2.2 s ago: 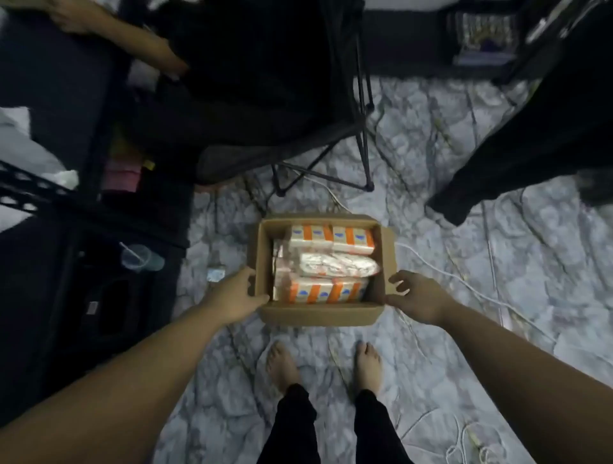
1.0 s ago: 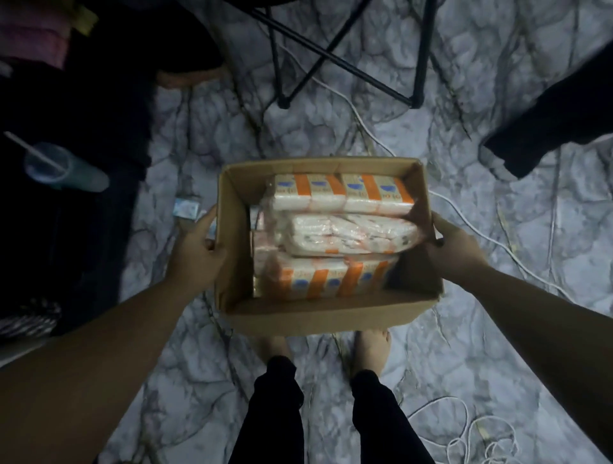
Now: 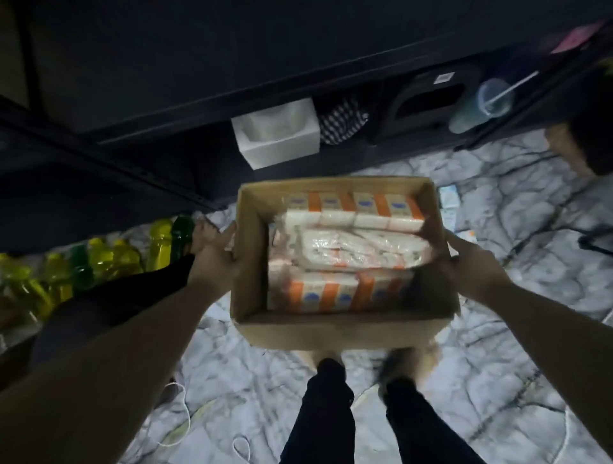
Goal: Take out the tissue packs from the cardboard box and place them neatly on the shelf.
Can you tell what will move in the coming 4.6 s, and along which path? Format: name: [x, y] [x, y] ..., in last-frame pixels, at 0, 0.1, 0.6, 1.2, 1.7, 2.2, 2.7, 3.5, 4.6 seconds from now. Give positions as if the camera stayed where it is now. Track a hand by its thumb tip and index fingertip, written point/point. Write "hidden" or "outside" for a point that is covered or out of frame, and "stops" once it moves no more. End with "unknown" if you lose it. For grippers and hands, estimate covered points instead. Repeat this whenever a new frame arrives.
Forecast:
open cardboard box: [342, 260] [334, 248] [326, 236] stops
orange and white tissue pack: [343, 291] [343, 291] [343, 291] [343, 291] [343, 291] [343, 266] [315, 275] hidden hidden
loosely filled orange and white tissue pack: [360, 249] [360, 249] [360, 249] [360, 249] [328, 233] [309, 239] [364, 227] hidden hidden
left hand: [254, 255]/[244, 223] [243, 251]/[228, 215] [250, 260]/[233, 229] [293, 259]/[292, 248] [291, 273]/[277, 260] [298, 329]/[303, 326] [304, 267]/[297, 283] unknown
right hand: [436, 250]/[436, 227] [422, 232]/[421, 212] [411, 225]/[409, 201] [367, 222]/[373, 201] [332, 261]/[332, 217] [335, 253]/[339, 215] [383, 258]/[394, 224] unknown

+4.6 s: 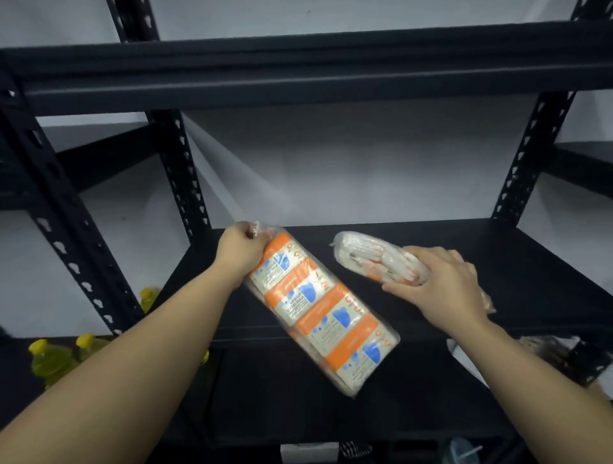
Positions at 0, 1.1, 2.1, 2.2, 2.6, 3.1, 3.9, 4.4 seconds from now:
orange and white tissue pack: [321, 308] [283, 289] [266, 281] [264, 283] [262, 292] [269, 284] [264, 288] [263, 290]
loosely filled orange and white tissue pack: [402, 268] [345, 239] [328, 225] stops
left hand: [271, 228]/[265, 237] [284, 269]/[273, 257] [278, 258]/[257, 251] [278, 264]/[255, 251] [234, 323]/[250, 271] [242, 310]/[250, 259] [223, 308]/[222, 281] [214, 313]/[211, 282]
right hand: [385, 284]/[401, 251] [337, 254]/[341, 226] [287, 269]/[291, 238] [288, 304]/[284, 251] [314, 309]/[287, 264] [303, 306]/[299, 261] [315, 297]/[320, 270] [321, 306]/[333, 269]

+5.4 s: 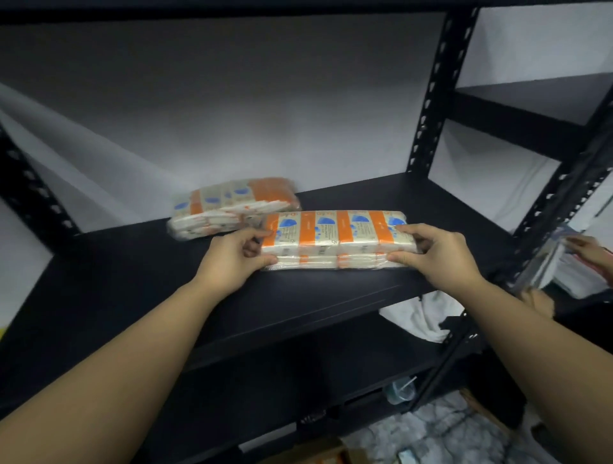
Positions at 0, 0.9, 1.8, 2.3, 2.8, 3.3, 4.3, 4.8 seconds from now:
orange and white tissue pack: [335, 239] [413, 202] [418, 203] [438, 201] [439, 197] [440, 196] [450, 197] [450, 197]
left hand: [276, 263]/[271, 235] [356, 194]/[362, 171] [413, 212]/[384, 194] [426, 204]/[403, 179] [430, 201]/[405, 183] [436, 207]/[408, 181] [311, 372]/[293, 320] [282, 408]/[262, 347]
right hand: [391, 260]/[397, 229] [449, 232]/[464, 210] [418, 190]/[424, 181] [433, 182]/[448, 175] [436, 178]/[446, 170] [435, 183]/[450, 174] [350, 353]/[358, 316] [342, 402]/[353, 360]

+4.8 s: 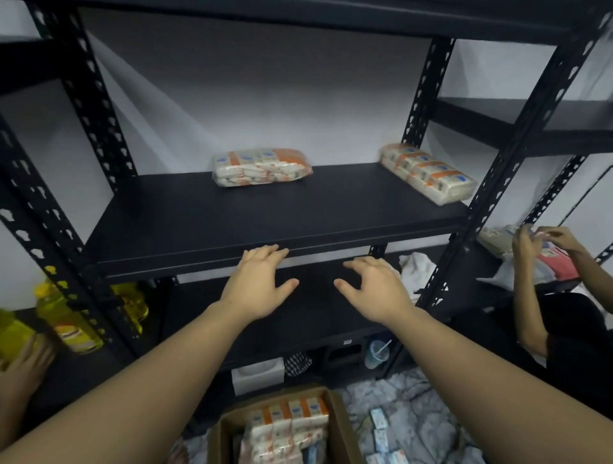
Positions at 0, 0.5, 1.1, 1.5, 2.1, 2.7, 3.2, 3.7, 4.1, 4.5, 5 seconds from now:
orange and white tissue pack: [287, 415] [287, 415] [287, 415] [282, 414] [300, 429] [310, 428] [321, 414] [344, 381] [354, 320] [377, 254] [375, 215]
orange and white tissue pack: [283, 441] [283, 441] [283, 441] [283, 441] [283, 441] [279, 434] [278, 426] [263, 389] [248, 326] [253, 250] [251, 209]
left hand: [298, 277]/[285, 244] [285, 379]/[274, 353] [268, 437]/[258, 418] [265, 431]/[263, 426] [273, 424]/[266, 406] [276, 450]/[267, 431] [263, 443]/[255, 423] [230, 421]/[218, 396] [204, 358]/[183, 328] [200, 282]/[176, 253] [217, 234]/[190, 213]
right hand: [337, 279]/[346, 262] [327, 365]/[335, 352] [302, 431]/[307, 420] [290, 434]/[298, 410] [292, 439]/[298, 398] [305, 431]/[310, 399] [312, 416]/[323, 377] [334, 382]/[353, 322] [339, 316]/[368, 255] [357, 246]/[394, 188] [352, 205]/[373, 155]

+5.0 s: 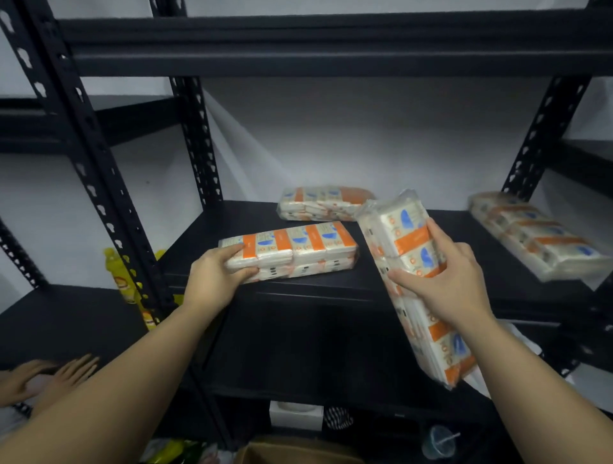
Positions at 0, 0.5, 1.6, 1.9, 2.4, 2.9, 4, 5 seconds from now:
orange and white tissue pack: [536, 236] [536, 236] [536, 236] [536, 236] [535, 230] [532, 230] [520, 231] [521, 234]
orange and white tissue pack: [420, 287] [356, 246] [430, 212] stops
orange and white tissue pack: [289, 252] [286, 250] [228, 241] stops
left hand: [256, 270]/[239, 245] [266, 250]/[257, 219] [382, 236]/[378, 213] [473, 245]/[462, 225] [530, 222]/[515, 211] [521, 226]/[506, 211] [510, 254]/[494, 234] [512, 245]/[492, 222]
right hand: [395, 268]/[433, 214] [341, 245]/[359, 198] [418, 243]/[423, 224] [518, 245]/[531, 232] [533, 259]/[555, 246] [531, 250]/[538, 238] [524, 240]/[555, 226] [511, 216]/[533, 209]

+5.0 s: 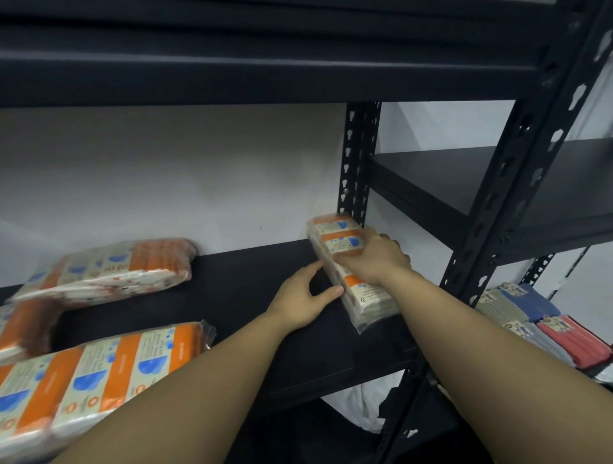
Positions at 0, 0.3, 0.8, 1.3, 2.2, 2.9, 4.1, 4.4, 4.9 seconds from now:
orange and white tissue pack: [96, 383] [96, 383] [96, 383] [96, 383] outside outside outside outside [102, 331]
left hand: [342, 289]/[323, 258] [344, 289]/[328, 259] [324, 290]/[305, 264] [136, 326]/[141, 304] outside outside outside outside [88, 311]/[91, 297]
right hand: [334, 254]/[359, 237] [333, 253]/[353, 234] [327, 251]/[345, 233] [182, 315]/[193, 287] [101, 441]/[102, 352] [139, 420]/[148, 332] [170, 406]/[177, 345] [174, 392]/[178, 345] [287, 328]/[294, 284]

